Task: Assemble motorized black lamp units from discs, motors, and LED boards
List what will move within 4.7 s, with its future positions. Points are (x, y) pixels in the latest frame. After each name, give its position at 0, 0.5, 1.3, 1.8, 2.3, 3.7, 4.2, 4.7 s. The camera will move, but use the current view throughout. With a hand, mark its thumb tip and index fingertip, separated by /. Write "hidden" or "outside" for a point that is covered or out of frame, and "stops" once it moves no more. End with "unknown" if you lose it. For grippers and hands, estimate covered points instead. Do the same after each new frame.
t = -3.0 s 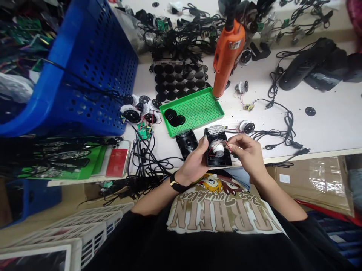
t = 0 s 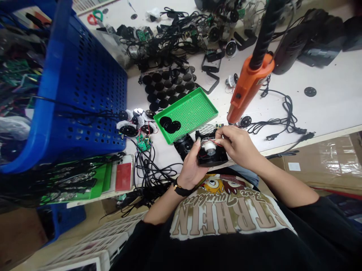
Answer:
black lamp housing half: (212, 148) (208, 145) (207, 146) (194, 142) (196, 143) (192, 142) hidden hidden
white motor with wired circuit board: (209, 148) (208, 147) (208, 150) (195, 143) (196, 144) (194, 144) hidden hidden
left hand: (201, 137)/(210, 140) (204, 137)/(206, 129) (211, 146)/(201, 131) (187, 134)/(189, 128) (185, 133)/(190, 129) (206, 150)/(170, 127) unknown
right hand: (218, 138)/(219, 143) (225, 132)/(222, 131) (213, 149)/(207, 137) (228, 147)/(220, 145) (210, 151)/(201, 152) (218, 149)/(210, 146) (211, 149)/(205, 146) (211, 150)/(203, 145)

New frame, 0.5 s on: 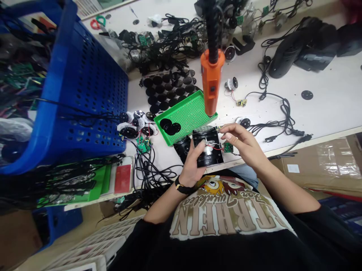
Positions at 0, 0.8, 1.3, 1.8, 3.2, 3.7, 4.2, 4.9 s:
black lamp housing half: (208, 147) (207, 148) (194, 144) (196, 145) (192, 144) hidden hidden (193, 142)
white motor with wired circuit board: (208, 148) (207, 152) (195, 145) (196, 146) (194, 145) hidden hidden (194, 146)
left hand: (203, 139)/(205, 131) (210, 148)/(201, 133) (187, 136)/(188, 130) (184, 135)/(189, 131) (205, 151)/(170, 129) unknown
right hand: (224, 134)/(221, 133) (213, 151)/(207, 138) (227, 149)/(219, 147) (209, 152)/(201, 154) (218, 150)/(209, 147) (210, 151)/(205, 148) (211, 151)/(203, 147) (211, 151)/(210, 147)

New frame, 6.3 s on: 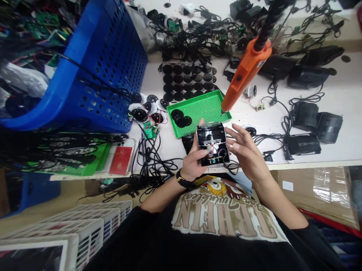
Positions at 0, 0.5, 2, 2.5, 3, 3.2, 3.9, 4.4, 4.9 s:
black lamp housing half: (213, 144) (213, 144) (204, 146) (184, 149) (180, 148) (181, 149) (183, 147) (192, 149) (193, 151)
white motor with wired circuit board: (213, 148) (212, 148) (204, 149) (184, 151) (181, 151) (182, 152) (184, 149) (194, 155) (195, 158)
orange electric screwdriver: (247, 74) (247, 74) (247, 74) (246, 81) (246, 90) (253, 95) (271, 98) (261, 78) (261, 78)
left hand: (209, 150)/(204, 122) (206, 147)/(204, 121) (193, 142)/(199, 122) (173, 143)/(183, 128) (173, 146)/(176, 128) (181, 152)/(178, 129) (184, 145)/(179, 128) (196, 155)/(187, 129) (196, 159)/(189, 136)

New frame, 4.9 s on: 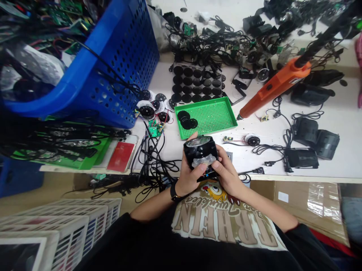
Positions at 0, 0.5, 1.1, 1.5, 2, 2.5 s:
black lamp housing half: (201, 155) (188, 150) (186, 150) (182, 149) (203, 146) (212, 150)
white motor with wired circuit board: (203, 162) (191, 153) (186, 152) (184, 152) (205, 151) (213, 154)
orange electric screwdriver: (274, 87) (274, 87) (285, 110) (276, 97) stops
left hand: (205, 163)/(198, 139) (186, 149)/(184, 130) (170, 142)/(180, 128) (168, 140)/(179, 130) (194, 135)/(202, 125) (204, 136)/(213, 130)
right hand: (212, 161)/(208, 145) (236, 152)/(244, 135) (251, 127)/(293, 109) (272, 126)/(316, 109) (287, 152)/(319, 149) (308, 168)/(304, 147)

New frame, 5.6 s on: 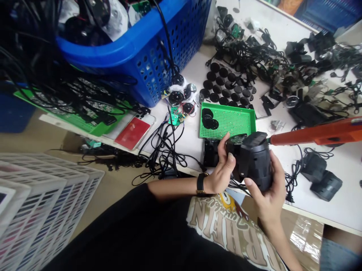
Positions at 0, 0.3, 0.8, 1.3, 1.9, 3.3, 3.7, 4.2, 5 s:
black lamp housing half: (236, 154) (234, 156) (232, 155) (234, 153) (227, 152) (245, 173) (244, 172) (245, 170) (244, 166)
black lamp cover shell: (255, 160) (250, 160) (246, 155) (249, 155) (234, 147) (250, 178) (249, 174) (248, 172) (244, 169)
left hand: (232, 152)/(228, 134) (231, 157)/(230, 133) (233, 149)/(228, 131) (244, 155)/(230, 131) (241, 147)/(235, 138) (245, 196)/(247, 161) (249, 188)/(241, 157) (250, 179)/(244, 157) (246, 158)/(243, 149)
right hand: (244, 176)/(272, 151) (242, 175)/(264, 149) (247, 172)/(259, 147) (245, 171)/(263, 144) (238, 177)/(265, 145) (267, 180)/(259, 161) (260, 167)/(250, 158) (259, 163)/(251, 155) (264, 161)/(247, 149)

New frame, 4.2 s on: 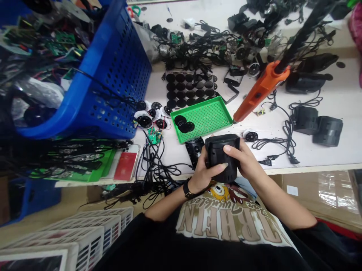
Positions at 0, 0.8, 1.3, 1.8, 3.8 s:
black lamp housing half: (219, 157) (219, 154) (206, 142) (210, 145) (218, 153)
black lamp cover shell: (222, 157) (220, 156) (208, 142) (213, 144) (220, 152)
left hand: (225, 163)/(218, 145) (214, 146)/(214, 138) (203, 136)/(208, 133) (204, 134)/(207, 132) (230, 165)/(208, 138)
right hand: (223, 146)/(222, 141) (230, 141)/(219, 136) (228, 152)/(226, 138) (230, 154)/(231, 151) (226, 157)/(225, 143)

